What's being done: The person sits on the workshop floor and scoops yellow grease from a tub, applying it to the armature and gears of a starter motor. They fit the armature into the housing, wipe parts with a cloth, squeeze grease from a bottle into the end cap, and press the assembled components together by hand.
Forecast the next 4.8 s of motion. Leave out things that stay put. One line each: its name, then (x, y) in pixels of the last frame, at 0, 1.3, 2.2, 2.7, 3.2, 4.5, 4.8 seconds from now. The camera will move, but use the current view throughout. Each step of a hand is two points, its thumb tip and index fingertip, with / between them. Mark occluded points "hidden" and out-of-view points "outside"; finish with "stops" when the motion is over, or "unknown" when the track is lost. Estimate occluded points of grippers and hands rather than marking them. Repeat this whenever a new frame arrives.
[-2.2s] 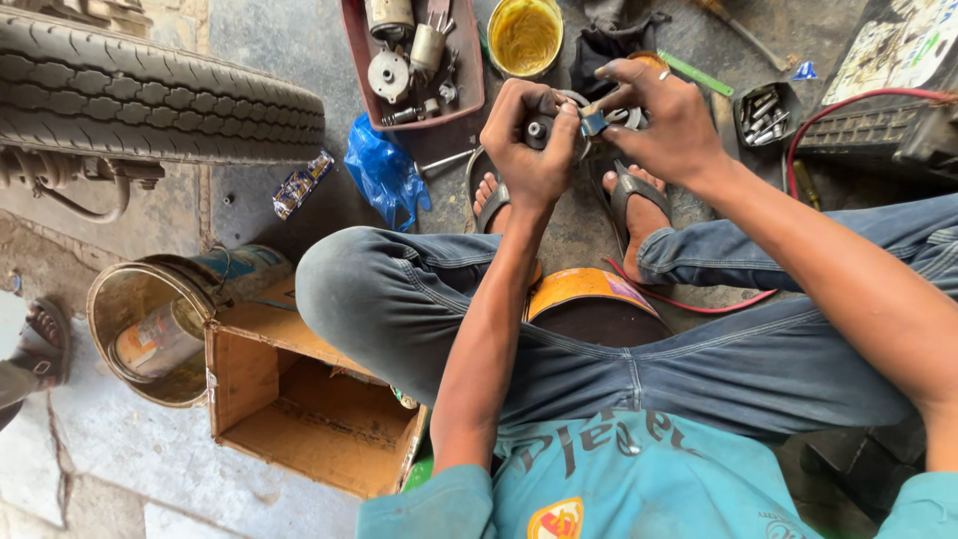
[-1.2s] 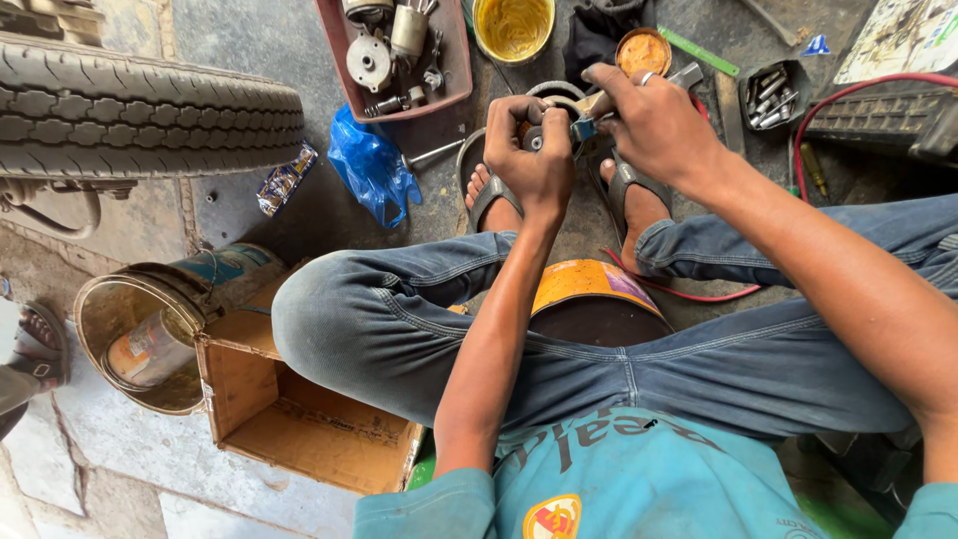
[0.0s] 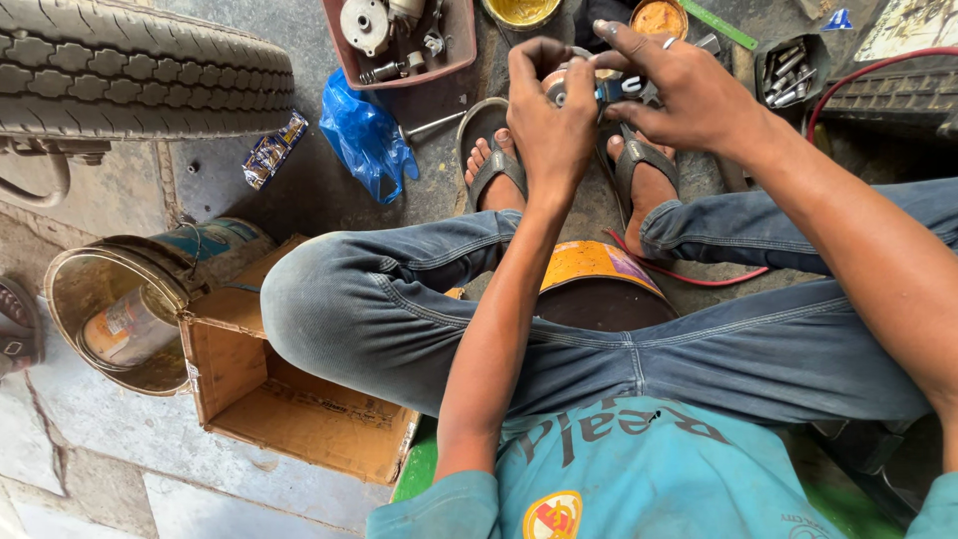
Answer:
starter motor armature with copper commutator: (561, 90) (568, 97) (558, 98) (560, 113) (579, 106) (589, 136) (591, 134)
cast aluminium starter drive housing: (617, 84) (592, 89) (604, 98) (607, 98) (611, 99) (587, 85) (582, 85)
small blue plastic fork lever: (608, 91) (603, 97) (602, 91) hidden hidden (638, 120) (645, 126)
left hand: (576, 62)/(560, 57) (598, 110)/(546, 71) (598, 112)/(543, 66) (596, 107)/(552, 92) (619, 115)/(553, 75) (627, 127)/(567, 109) (634, 139)/(567, 112)
right hand: (616, 111)/(602, 26) (613, 80)/(589, 57) (624, 94)/(616, 77) unknown

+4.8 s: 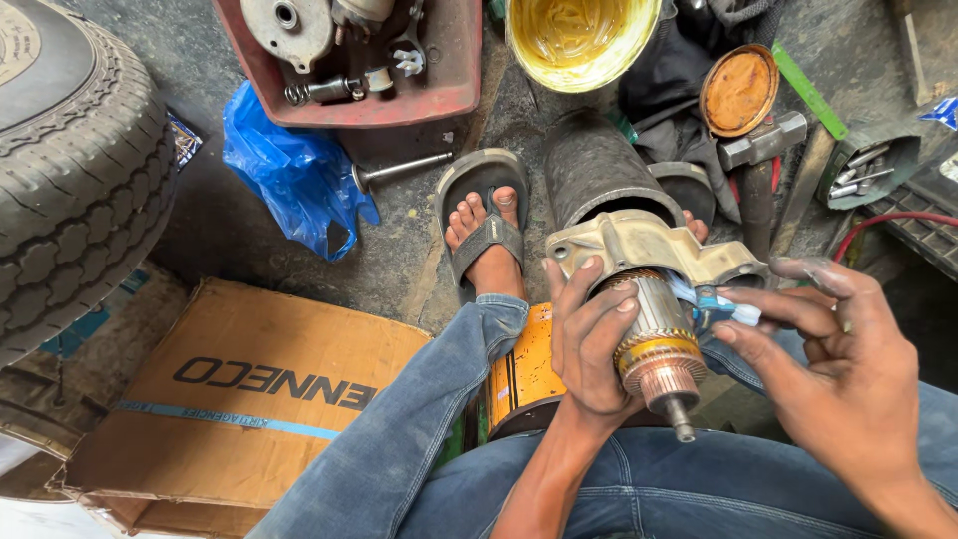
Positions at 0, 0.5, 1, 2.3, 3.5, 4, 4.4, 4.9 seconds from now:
starter motor armature with copper commutator: (653, 337) (651, 340) (654, 333) (577, 454) (571, 436) (590, 416) (585, 337) (595, 327)
cast aluminium starter drive housing: (647, 249) (646, 251) (656, 248) (729, 483) (728, 399) (712, 425) (681, 349) (678, 337)
small blue plastic fork lever: (713, 307) (713, 303) (711, 294) (676, 431) (688, 362) (714, 366) (703, 297) (676, 319)
left hand: (706, 351)/(628, 308) (700, 344)/(628, 317) (712, 330)/(633, 303) (567, 480)/(605, 394) (630, 463)/(606, 398) (667, 441)/(638, 391) (668, 346)/(625, 302) (665, 333)/(629, 288)
right hand: (740, 335)/(790, 273) (750, 322)/(786, 278) (749, 302)/(818, 250) (651, 485)/(922, 510) (772, 468)/(811, 261) (725, 379)/(802, 290) (693, 319)/(744, 233) (682, 320)/(692, 298)

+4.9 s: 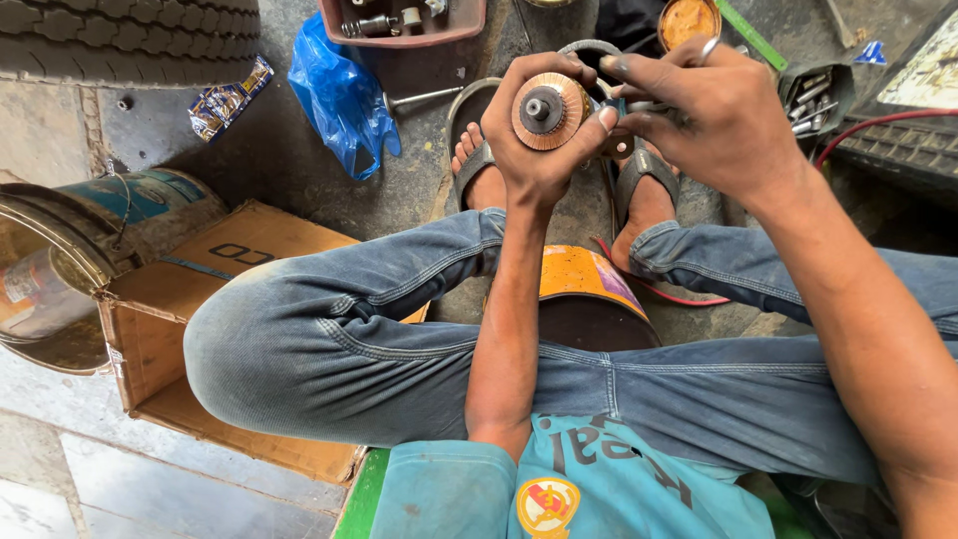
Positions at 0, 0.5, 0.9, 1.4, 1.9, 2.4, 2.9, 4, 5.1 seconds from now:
starter motor armature with copper commutator: (549, 112) (534, 118) (575, 121) (588, 113) (586, 120) (587, 120) (591, 118) (583, 112) (602, 108)
cast aluminium starter drive housing: (617, 123) (601, 117) (637, 88) (638, 69) (627, 87) (625, 86) (623, 83) (622, 85) (646, 74)
small blue plastic fork lever: (615, 109) (596, 120) (625, 109) (630, 91) (623, 94) (616, 97) (615, 94) (664, 92) (654, 75)
left hand: (605, 113)/(573, 68) (588, 121)/(560, 79) (628, 124)/(596, 80) (640, 117)/(616, 72) (640, 125)/(614, 83) (638, 125)/(614, 83) (650, 108)/(605, 80) (623, 151)/(546, 58) (640, 113)/(583, 61)
right hand: (624, 125)/(619, 67) (622, 120)/(623, 56) (660, 100)/(669, 14) (661, 93)/(675, 53) (620, 88)/(630, 78) (643, 82)/(648, 75) (645, 87)/(652, 108) (639, 106)/(641, 38) (667, 73)/(687, 2)

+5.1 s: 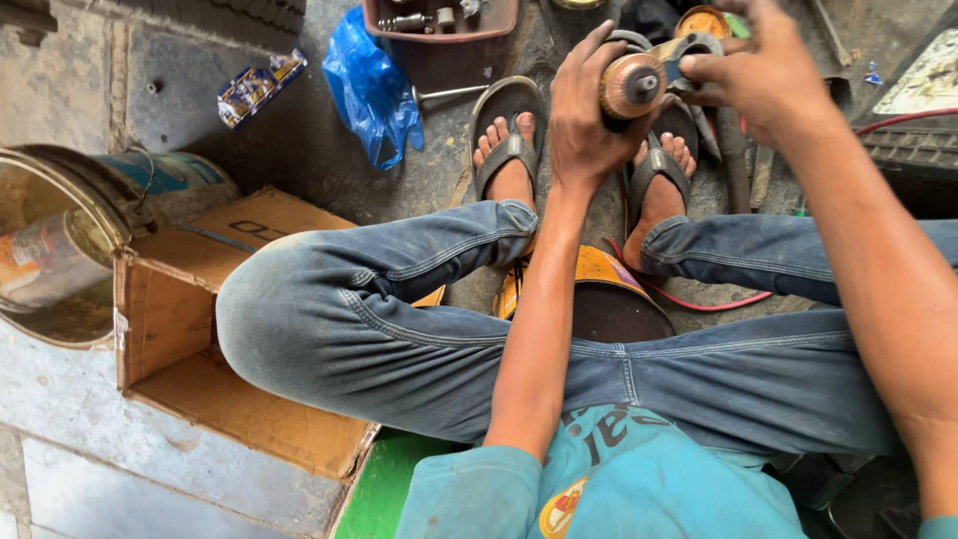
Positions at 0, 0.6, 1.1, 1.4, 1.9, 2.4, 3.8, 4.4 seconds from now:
starter motor armature with copper commutator: (632, 87) (648, 70) (660, 60) (644, 69) (640, 64) (640, 55) stops
cast aluminium starter drive housing: (671, 63) (703, 33) (714, 19) (697, 26) (679, 29) (678, 23) (723, 10) (693, 73)
left hand: (666, 94)/(618, 40) (676, 102)/(620, 44) (673, 97)/(631, 49) (667, 90)/(623, 42) (674, 89)/(628, 47) (681, 91)/(630, 40) (635, 104)/(578, 40) (529, 119)/(516, 53)
right hand: (687, 67)/(705, 6) (684, 68)/(700, 12) (679, 66)/(719, 12) (677, 70)/(712, 23) (680, 65)/(726, 14) (682, 62)/(725, 11) (862, 86)/outside (714, 56)/outside

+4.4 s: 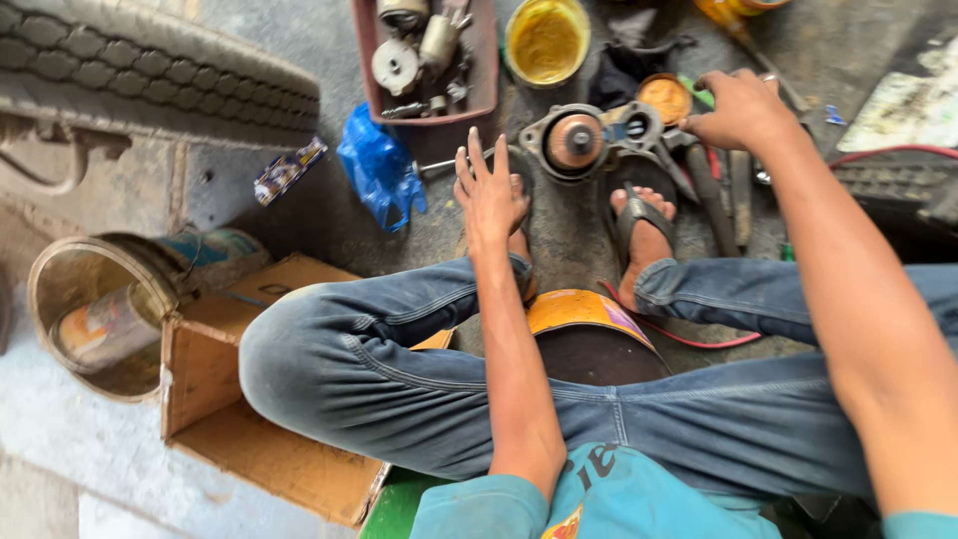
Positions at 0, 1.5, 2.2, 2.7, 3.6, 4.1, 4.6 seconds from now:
dark grey cloth rag: (632, 67) (690, 182) (642, 199) (589, 191) (756, 298) (772, 195) (789, 88)
left hand: (520, 184)/(501, 131) (721, 206)/(728, 174) (673, 209)/(670, 162) (628, 196)/(608, 154) (899, 306)/(900, 268) outside (406, 84)/(379, 23)
right hand: (678, 119)/(700, 69) (944, 411)/(786, 186) (638, 386)/(612, 224) (913, 228)/(667, 270) (776, 263)/(748, 207) (718, 198)/(728, 158) (697, 148)/(706, 120)

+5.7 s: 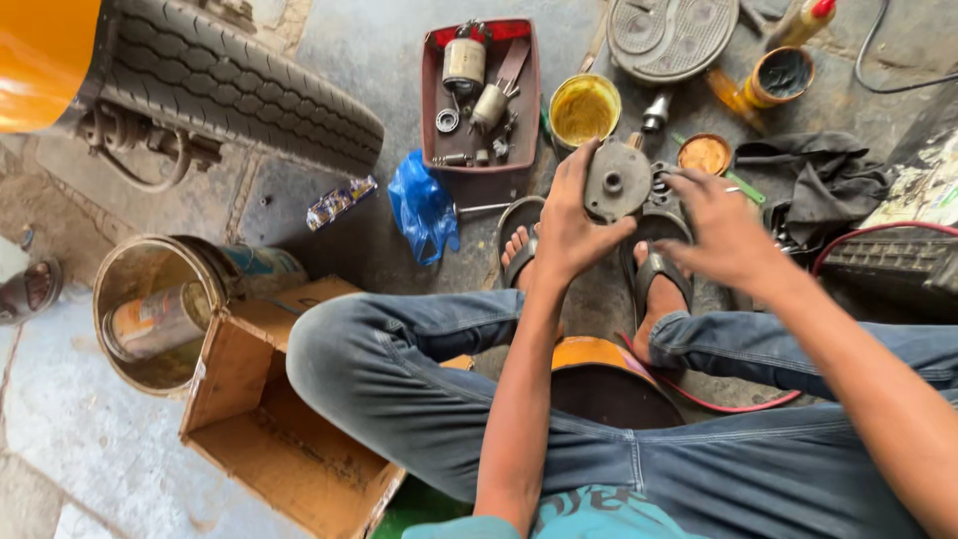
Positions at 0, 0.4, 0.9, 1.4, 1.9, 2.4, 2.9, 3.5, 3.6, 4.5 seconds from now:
cast aluminium starter drive housing: (659, 186) (659, 186) (585, 185) (663, 188) (666, 188) (583, 180) stops
left hand: (631, 221)/(593, 136) (632, 234)/(602, 138) (628, 210)/(591, 153) (630, 212)/(579, 152) (626, 212)/(577, 152) (616, 208)/(579, 151) stops
right hand: (661, 246)/(670, 175) (667, 204)/(664, 135) (619, 235)/(609, 144) (680, 182)/(688, 165) (700, 189)/(678, 148) (597, 235)/(639, 135) (609, 230)/(628, 144) (610, 229)/(629, 143) (607, 229)/(628, 145) (608, 229)/(644, 147)

